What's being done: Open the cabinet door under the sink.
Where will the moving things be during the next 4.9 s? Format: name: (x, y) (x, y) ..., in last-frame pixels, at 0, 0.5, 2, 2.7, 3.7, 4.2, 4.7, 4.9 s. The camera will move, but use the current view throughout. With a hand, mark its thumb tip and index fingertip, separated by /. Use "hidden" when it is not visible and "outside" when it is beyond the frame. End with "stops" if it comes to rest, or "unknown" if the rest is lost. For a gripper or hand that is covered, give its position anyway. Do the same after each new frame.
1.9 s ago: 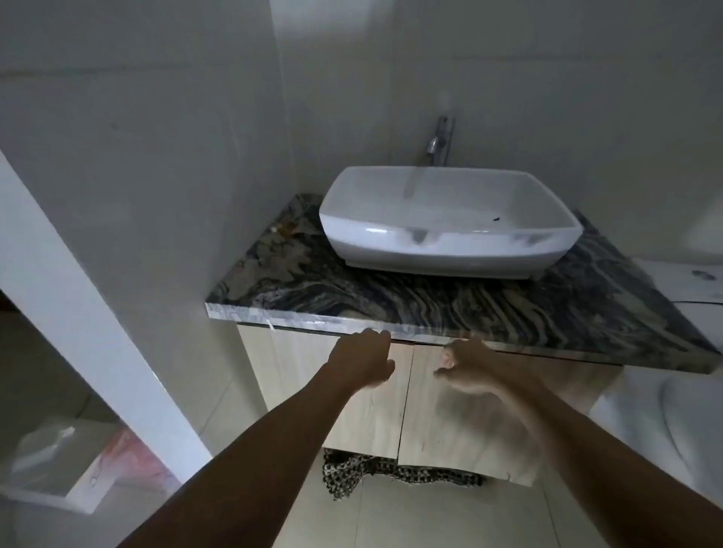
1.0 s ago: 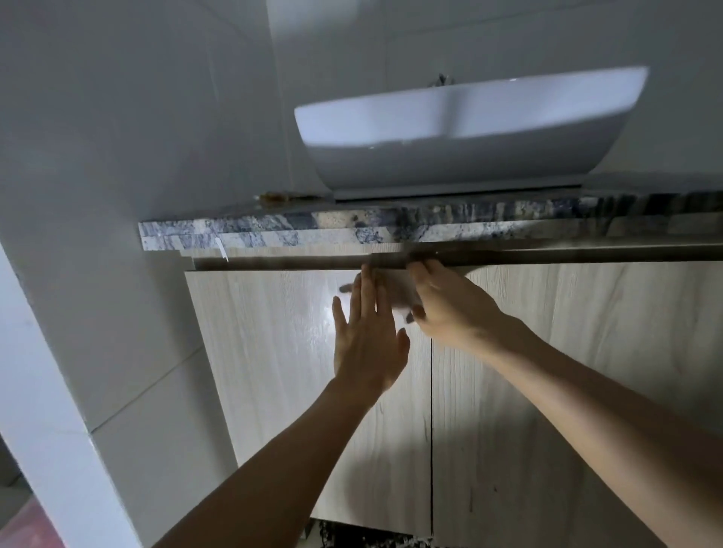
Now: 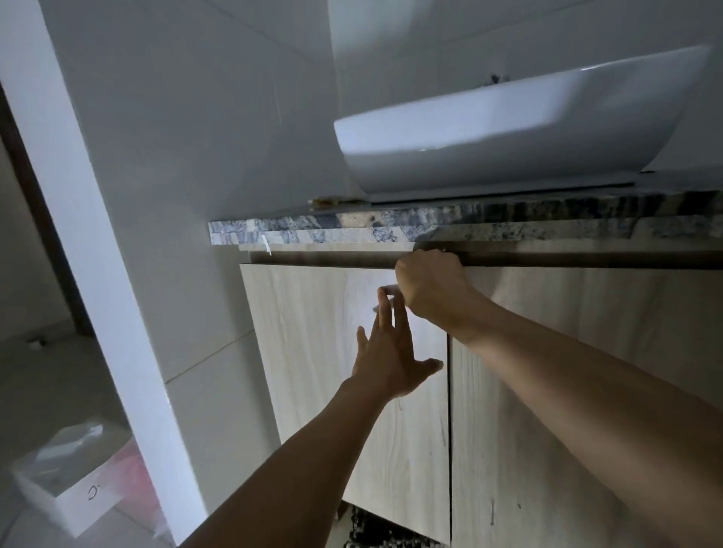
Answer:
light wood cabinet door with a loose hinge: (350, 390) (320, 420) (230, 387) stops
light wood cabinet door: (587, 407) (587, 407) (587, 407) (593, 429) outside outside outside outside
left hand: (442, 359)/(401, 287) (410, 400)/(340, 324) (315, 410)/(304, 368) (483, 348)/(478, 328) unknown
right hand: (402, 280)/(409, 281) (347, 320)/(365, 320) (376, 352)/(394, 308) (469, 313)/(485, 276) outside unknown

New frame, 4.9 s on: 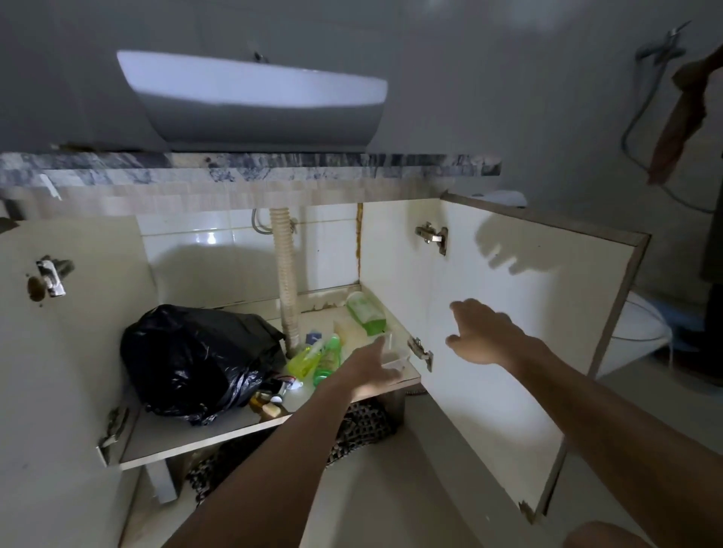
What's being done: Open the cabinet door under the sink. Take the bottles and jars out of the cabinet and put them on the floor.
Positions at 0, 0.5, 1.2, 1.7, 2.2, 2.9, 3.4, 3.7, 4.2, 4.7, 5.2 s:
large green bottle with white pump: (366, 312) (366, 312) (363, 308) (364, 310) (361, 304) (368, 374) (391, 449) (398, 449) (405, 455) (407, 447) (407, 447)
left hand: (403, 371)/(385, 335) (354, 359)/(344, 352) (355, 308)/(356, 307) (360, 303)/(362, 303) (363, 294)/(359, 300) (371, 354)/(369, 350) (401, 461)/(383, 418) (393, 467)/(388, 430) (386, 463)/(393, 430) (360, 394)/(366, 391) (331, 344)/(326, 344)
right hand: (454, 336)/(457, 322) (400, 352)/(404, 348) (364, 310)/(376, 311) (358, 306)/(366, 319) (366, 295)/(368, 307) (374, 344)/(380, 349) (380, 437)/(386, 421) (390, 450)/(396, 424) (400, 458)/(414, 437) (392, 411)/(399, 415) (365, 335)/(368, 336)

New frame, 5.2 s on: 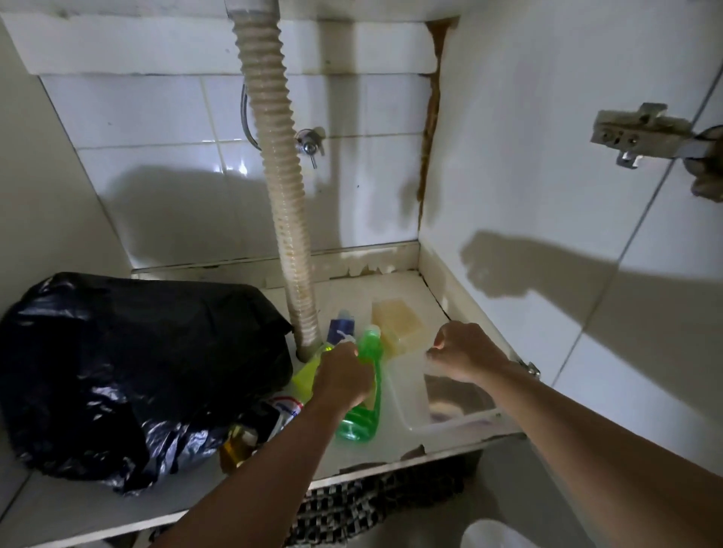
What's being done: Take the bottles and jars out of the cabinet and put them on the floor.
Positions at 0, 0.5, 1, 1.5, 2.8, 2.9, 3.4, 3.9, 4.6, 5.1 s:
green dish soap bottle with white cap: (364, 390) (367, 387) (368, 384) (355, 363) outside outside outside outside outside outside
square cream pump bottle: (396, 324) (396, 324) (398, 310) (438, 301) outside outside outside stops
left hand: (366, 360)/(357, 355) (367, 379)/(362, 370) (381, 387)/(355, 373) (372, 366)/(357, 362) outside outside outside outside outside (336, 372)/(330, 351)
right hand: (432, 353)/(437, 353) (396, 332)/(413, 316) (399, 301)/(420, 299) (459, 305)/(451, 316) outside outside outside outside outside (362, 320)/(375, 327)

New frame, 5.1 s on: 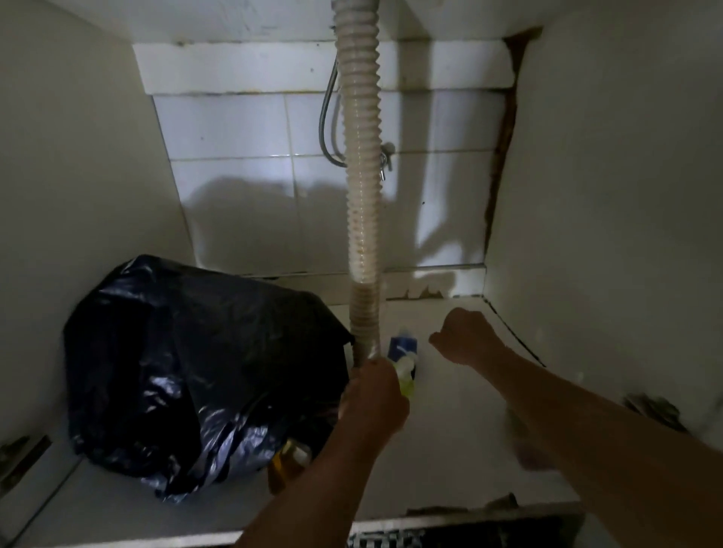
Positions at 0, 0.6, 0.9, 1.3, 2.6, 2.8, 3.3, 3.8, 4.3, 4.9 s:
small yellow pump bottle: (402, 381) (396, 377) (409, 357) (391, 421) outside outside outside stops
small dark blue bottle: (402, 348) (416, 361) (432, 302) (486, 324) outside outside outside stops
clear plastic container: (531, 441) (531, 441) (531, 441) (531, 441) (531, 441) (531, 441) (531, 441) (531, 441) (531, 441) (538, 462)
brown and pink sponge: (529, 443) (529, 443) (529, 443) (529, 443) (529, 443) (529, 443) (529, 443) (529, 443) (549, 435) (551, 434)
left hand: (403, 389)/(395, 365) (382, 388)/(377, 372) (398, 376)/(390, 348) (412, 434)/(374, 400) outside outside outside (298, 505)/(290, 502) (330, 437)/(300, 412) (543, 477)/(486, 453)
right hand: (432, 334)/(448, 342) (391, 341)/(405, 347) (425, 287)/(449, 296) (495, 315)/(485, 306) outside outside outside (495, 524)/(489, 500) (586, 468)/(570, 451) (559, 470)/(534, 425)

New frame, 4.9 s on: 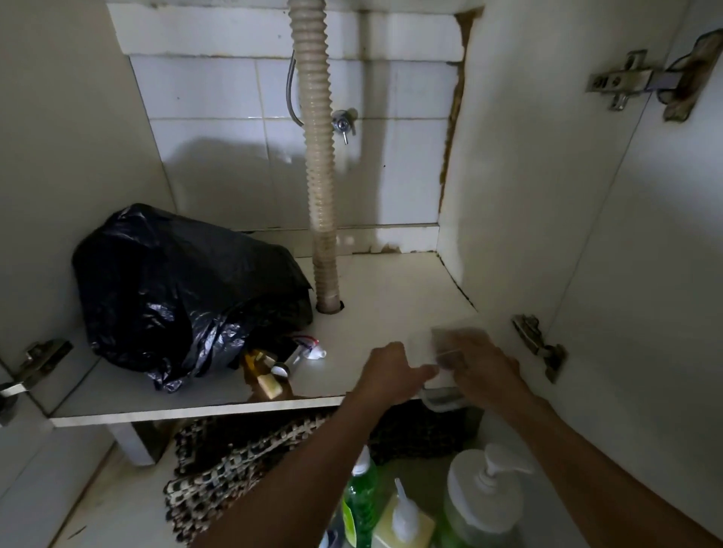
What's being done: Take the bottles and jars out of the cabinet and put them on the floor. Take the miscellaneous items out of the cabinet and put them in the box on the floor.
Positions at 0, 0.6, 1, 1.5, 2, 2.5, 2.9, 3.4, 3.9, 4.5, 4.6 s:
clear plastic container: (446, 364) (379, 345) (354, 352) outside outside outside stops
brown and pink sponge: (458, 345) (456, 346) (460, 337) (439, 432) outside outside outside stops
orange toothbrush: (262, 377) (262, 377) (262, 377) (262, 377) (262, 377) (262, 377) (262, 377) (262, 377) (267, 384) (272, 397) (268, 402)
toothpaste tube and silver razor: (298, 354) (298, 354) (298, 354) (298, 354) (298, 354) (298, 354) (298, 354) (301, 354) (297, 362) (299, 374) (299, 377)
left hand: (435, 361)/(404, 354) (337, 342)/(331, 325) (299, 349)/(305, 334) (339, 474)/(363, 458) outside outside (291, 429)/(292, 439) (270, 357)/(262, 358) (262, 359)/(265, 363) (271, 381)/(269, 382) (266, 388)/(265, 384)
right hand: (456, 365)/(445, 337) (474, 356)/(470, 350) (485, 347)/(481, 352) (453, 403)/(457, 416) outside outside (355, 496)/(370, 510) (291, 345)/(317, 336) (275, 373)/(295, 359) (275, 377)/(300, 359) (276, 377)/(303, 362)

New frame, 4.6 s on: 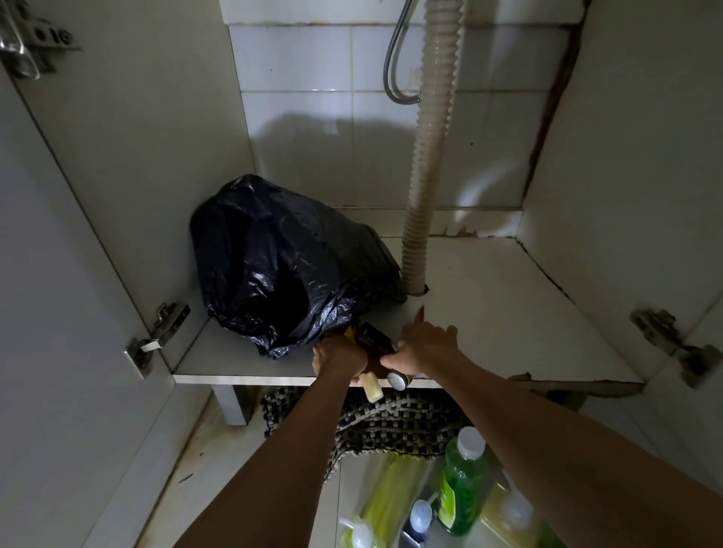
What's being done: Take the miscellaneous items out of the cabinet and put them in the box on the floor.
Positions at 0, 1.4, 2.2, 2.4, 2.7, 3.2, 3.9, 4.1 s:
orange toothbrush: (367, 379) outside outside outside stops
toothpaste tube and silver razor: (399, 356) outside outside outside outside stops
black plastic bag: (290, 266) (290, 266) (290, 266) (290, 266) (290, 266) (284, 267) (262, 318) (277, 348)
left hand: (364, 364)/(360, 360) outside outside outside (296, 518)/(294, 522) (281, 309)/(263, 311) (260, 216)/(247, 243) (212, 271)/(180, 286)
right hand: (379, 354)/(400, 342) outside outside outside (363, 492)/(391, 506) (297, 289)/(338, 227) (313, 336)/(296, 317) (248, 443)/(247, 386)

